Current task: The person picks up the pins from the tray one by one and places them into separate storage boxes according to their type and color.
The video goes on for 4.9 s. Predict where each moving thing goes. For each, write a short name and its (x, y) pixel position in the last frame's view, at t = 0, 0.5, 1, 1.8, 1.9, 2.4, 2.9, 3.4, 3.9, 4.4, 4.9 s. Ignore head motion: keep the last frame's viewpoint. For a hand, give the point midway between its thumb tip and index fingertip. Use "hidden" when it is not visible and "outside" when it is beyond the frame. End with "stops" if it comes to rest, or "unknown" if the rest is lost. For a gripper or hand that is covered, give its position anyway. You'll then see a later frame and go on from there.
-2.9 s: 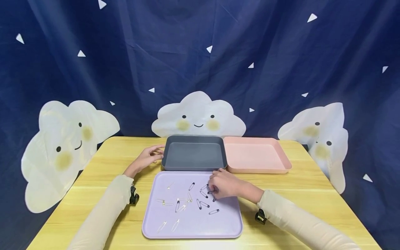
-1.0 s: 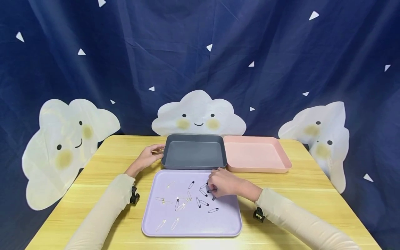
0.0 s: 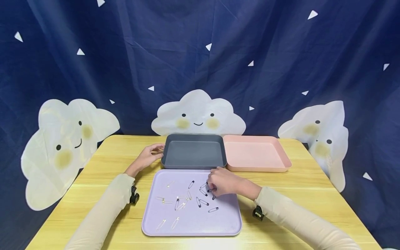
black safety pin: hidden hidden hidden (210, 191) (210, 190) (210, 190) (211, 189) (210, 188) (210, 177) (208, 150) (204, 143)
right hand: (214, 192) (214, 193) (213, 192) (215, 191) (216, 191) (216, 189) (216, 188) (216, 188) (214, 176) (212, 151) (208, 144)

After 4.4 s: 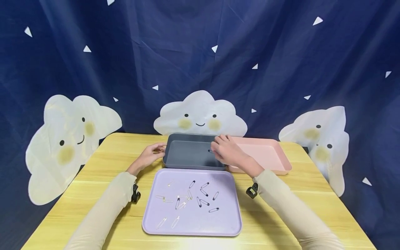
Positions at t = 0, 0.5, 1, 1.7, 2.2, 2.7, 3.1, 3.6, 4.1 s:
black safety pin: (211, 151) (207, 143) (209, 147) (209, 151) stops
right hand: (214, 152) (210, 145) (211, 148) (209, 148) (207, 153) (208, 169) (210, 182) (209, 186) (209, 185)

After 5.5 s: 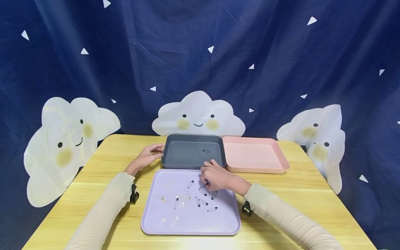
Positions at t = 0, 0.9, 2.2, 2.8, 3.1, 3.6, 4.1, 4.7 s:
black safety pin: (203, 185) (203, 186) (204, 186) (204, 186) (205, 186) (205, 183) (206, 167) (207, 152)
right hand: (207, 186) (208, 187) (208, 186) (208, 186) (208, 186) (208, 184) (207, 169) (207, 153)

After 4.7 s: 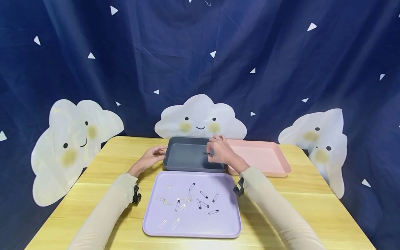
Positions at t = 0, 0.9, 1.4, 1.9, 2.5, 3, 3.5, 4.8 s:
right hand: (209, 155) (208, 155) (207, 155) (208, 157) (202, 161) (197, 173) (196, 183) (195, 185)

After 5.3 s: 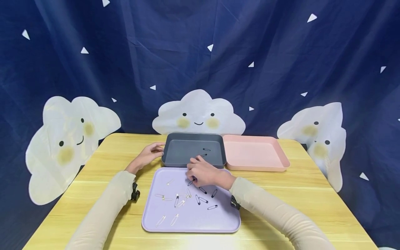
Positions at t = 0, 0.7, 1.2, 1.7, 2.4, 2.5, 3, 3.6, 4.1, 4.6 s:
black safety pin: (191, 183) (191, 182) (191, 182) (192, 182) (192, 181) (192, 182) (193, 177) (202, 157) (204, 145) (200, 146)
right hand: (194, 181) (194, 181) (194, 182) (195, 182) (195, 181) (195, 181) (194, 179) (199, 159) (202, 147) (197, 147)

